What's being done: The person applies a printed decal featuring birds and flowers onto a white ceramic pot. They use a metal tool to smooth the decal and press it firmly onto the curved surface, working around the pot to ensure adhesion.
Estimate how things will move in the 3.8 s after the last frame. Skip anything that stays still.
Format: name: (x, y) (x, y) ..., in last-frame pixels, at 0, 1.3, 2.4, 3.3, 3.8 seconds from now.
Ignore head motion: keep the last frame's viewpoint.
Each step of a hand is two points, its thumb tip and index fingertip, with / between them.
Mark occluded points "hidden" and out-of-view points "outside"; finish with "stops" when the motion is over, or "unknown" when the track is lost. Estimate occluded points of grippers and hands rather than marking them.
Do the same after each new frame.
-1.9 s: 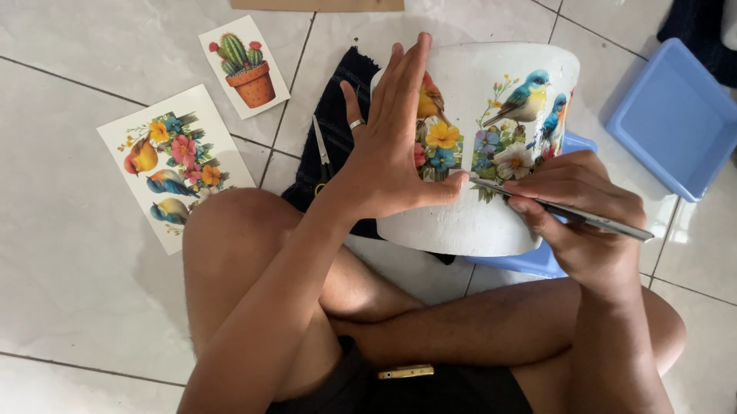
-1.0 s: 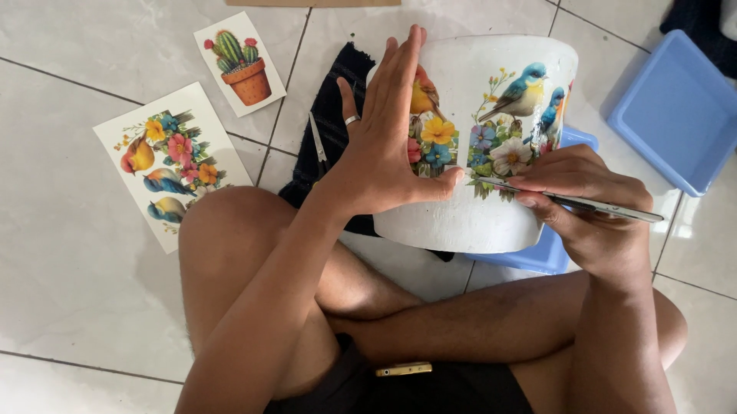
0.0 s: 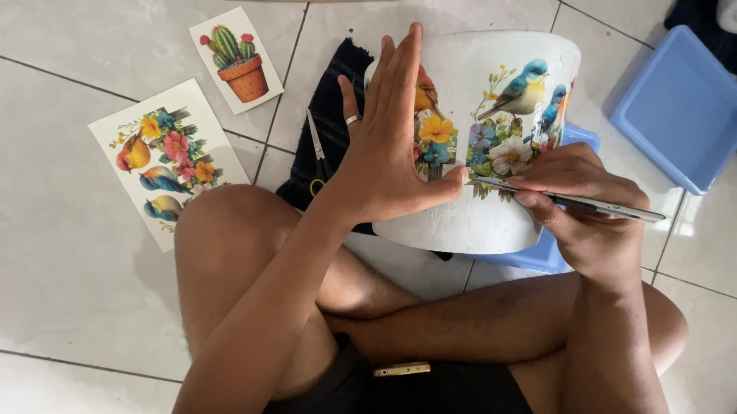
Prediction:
metal craft knife: (567, 199) (569, 161) (568, 149) (574, 151) (577, 156)
right hand: (520, 199)/(524, 191) (512, 168)/(519, 163) (512, 165)/(514, 160) (515, 162)/(520, 159) (521, 160)/(527, 160)

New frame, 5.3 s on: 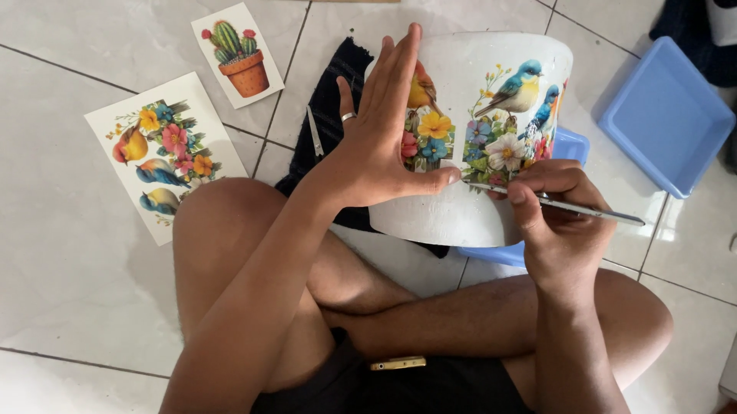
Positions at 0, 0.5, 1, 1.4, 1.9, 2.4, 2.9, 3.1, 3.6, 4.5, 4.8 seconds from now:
metal craft knife: (554, 204) (560, 196) (563, 194) (565, 194) (520, 253) (484, 268) (482, 272) (489, 274) (520, 266) (512, 264) (480, 269)
right hand: (518, 187)/(525, 190) (524, 182)/(529, 185) (528, 177)/(529, 183) (529, 180)/(534, 184) (488, 203)/(492, 206) (474, 222)/(477, 228) (474, 226)/(475, 229) (474, 227)/(472, 228) (498, 228)/(503, 222) (491, 224)/(492, 221) (482, 220)/(481, 228)

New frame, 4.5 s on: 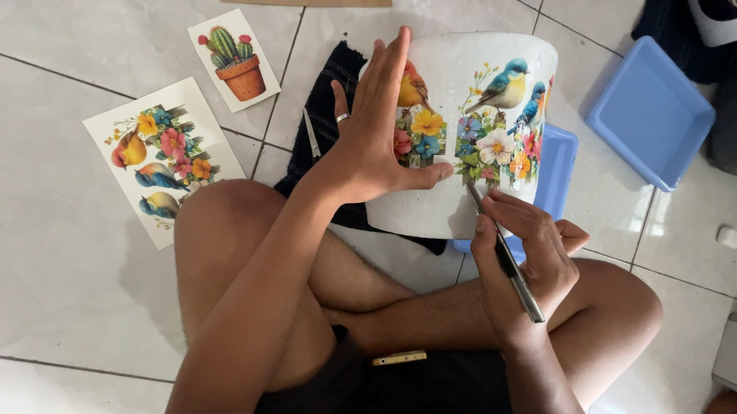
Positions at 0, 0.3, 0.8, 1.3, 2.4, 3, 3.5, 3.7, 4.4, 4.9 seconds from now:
white ceramic pot with bird decals: (456, 135) (455, 136) (458, 136) (460, 141) (468, 147) (467, 144) stops
metal craft knife: (504, 253) (474, 258) (468, 261) (477, 265) (548, 232) (544, 229) (542, 233) (544, 237) (531, 254) (523, 253)
left hand: (453, 167)/(404, 38) (452, 166)/(405, 38) (455, 169)/(409, 40) (453, 169)/(412, 53) (471, 241)/(470, 191) (471, 236)/(467, 191) stops
right hand: (483, 215)/(484, 212) (475, 211)/(474, 219) (470, 222)/(475, 222) (474, 224)/(479, 224) (503, 207)/(506, 195) (500, 209)/(505, 197) (497, 213)/(504, 204) (496, 216)/(504, 209) (510, 220)/(519, 210) (499, 215)/(505, 208)

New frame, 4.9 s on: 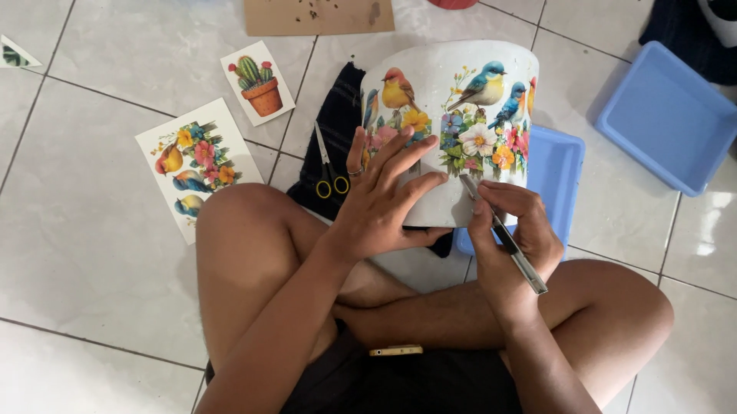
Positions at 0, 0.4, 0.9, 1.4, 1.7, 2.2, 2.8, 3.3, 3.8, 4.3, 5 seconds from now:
metal craft knife: (503, 235) (498, 234) (456, 241) (555, 222) (564, 162) (545, 157) (542, 146) (543, 136) (544, 144) (547, 142) (552, 157)
left hand: (459, 220)/(447, 176) (458, 218)/(448, 175) (447, 213)/(448, 173) (457, 226)/(449, 174) (454, 226)/(459, 178) stops
right hand: (480, 200)/(485, 193) (478, 201)/(484, 194) (456, 207)/(467, 206) (518, 197)/(528, 176) (506, 166)/(512, 165) (492, 166)/(499, 166) (493, 171)/(495, 159) (492, 160)/(495, 150) (497, 170)/(499, 153) (494, 165)/(502, 152) (503, 160)/(510, 164)

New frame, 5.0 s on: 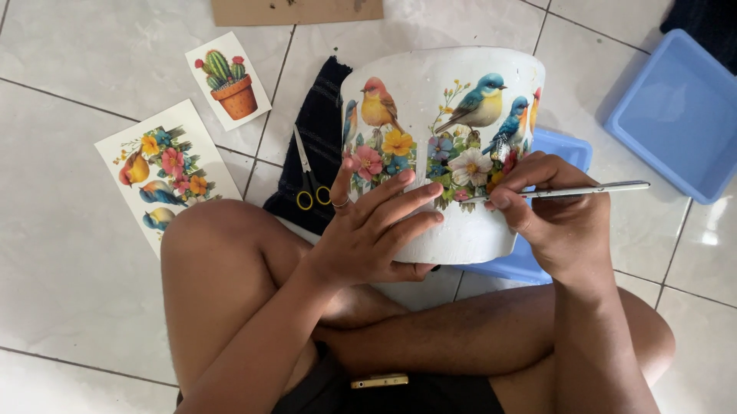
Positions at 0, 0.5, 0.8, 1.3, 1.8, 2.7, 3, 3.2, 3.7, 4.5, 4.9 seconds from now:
metal craft knife: (555, 193) (558, 198) (561, 212) (527, 267) (481, 285) (463, 292) (497, 283) (504, 279) (513, 278) (508, 287) (585, 267)
left hand: (436, 271)/(437, 215) (435, 270)/(437, 214) (437, 269)/(437, 215) (440, 270)/(437, 216) (439, 275)/(440, 215) (439, 272)/(440, 216) (439, 270)/(437, 215) (441, 263)/(437, 215) (441, 258)/(436, 217) (440, 267)/(437, 215) (437, 267)/(445, 228)
right hand: (498, 193)/(506, 196) (501, 192)/(513, 200) (500, 196)/(515, 207) (487, 213)/(493, 228) (466, 230)/(475, 243) (451, 231)/(453, 245) (468, 234)/(479, 242) (470, 238)/(480, 241) (477, 239)/(487, 242) (475, 244)/(484, 249) (583, 222)/(568, 226)

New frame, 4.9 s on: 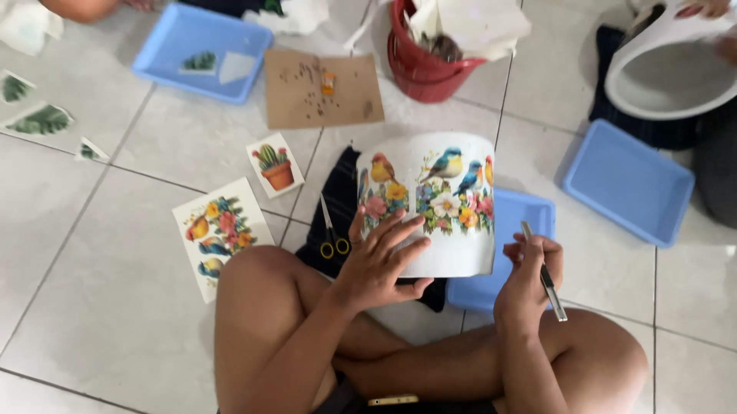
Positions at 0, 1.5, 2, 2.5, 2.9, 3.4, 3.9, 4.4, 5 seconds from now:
white ceramic pot with bird decals: (426, 205) (426, 197) (426, 197) (432, 215) (433, 218) (431, 218) (431, 216) (430, 213) (429, 203)
metal craft knife: (545, 274) (464, 380) (529, 263) (510, 246) (510, 250) (508, 253) (513, 254) (501, 269) (477, 300)
left hand: (432, 276)/(433, 240) (268, 306)/(253, 264) (353, 326)/(350, 287) (421, 289)/(396, 272) (421, 272)/(394, 267) stops
right hand: (535, 239)/(527, 245) (414, 349)/(424, 341) (498, 239)/(498, 233) (478, 239)/(477, 236) (482, 240)/(479, 240) (476, 244)/(477, 246) (483, 245)/(483, 244) (466, 245)/(472, 247) (457, 268)/(461, 265)

